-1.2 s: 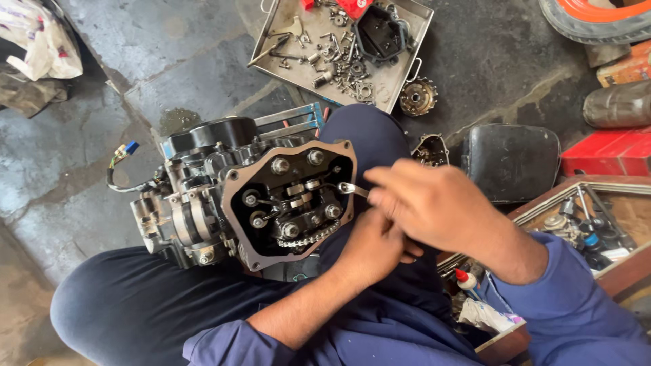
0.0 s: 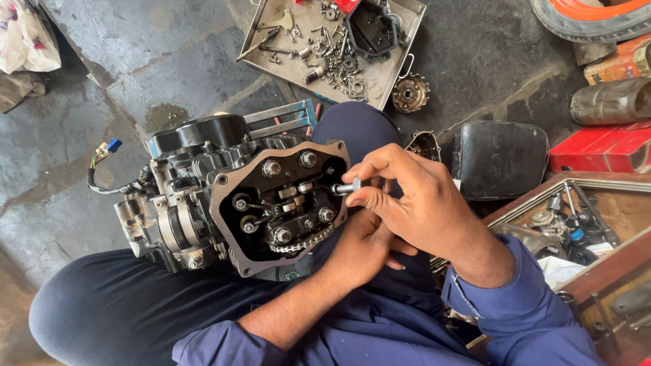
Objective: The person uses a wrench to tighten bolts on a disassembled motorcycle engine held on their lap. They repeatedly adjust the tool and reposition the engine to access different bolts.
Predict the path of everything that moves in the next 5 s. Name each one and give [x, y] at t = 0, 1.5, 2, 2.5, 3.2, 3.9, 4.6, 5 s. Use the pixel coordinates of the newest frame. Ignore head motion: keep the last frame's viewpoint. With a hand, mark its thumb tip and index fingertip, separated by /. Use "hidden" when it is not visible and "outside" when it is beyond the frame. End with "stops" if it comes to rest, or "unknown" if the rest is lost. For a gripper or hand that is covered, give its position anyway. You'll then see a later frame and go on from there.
silver ring wrench: hidden [367, 236] [404, 292] [392, 278] [345, 255] [333, 267] [329, 267] [343, 250]
small metal tappet adjusting key: [348, 187] [344, 187] [383, 196] [368, 196] [387, 185] [373, 191] [376, 203] [378, 183]
left hand: [395, 213]/[409, 226] [387, 242]/[387, 254] [406, 311]/[380, 309] [400, 294]/[375, 310] [351, 264]/[347, 304] [341, 267]/[370, 266] [347, 277]/[344, 266] [365, 265]/[358, 266]
right hand: [355, 192]/[361, 173] [357, 180]/[360, 178] [353, 200]/[346, 178] [335, 196]/[338, 183] [353, 184]/[342, 178] [340, 190]/[334, 193] [360, 169]/[349, 165] [376, 193]/[367, 174]

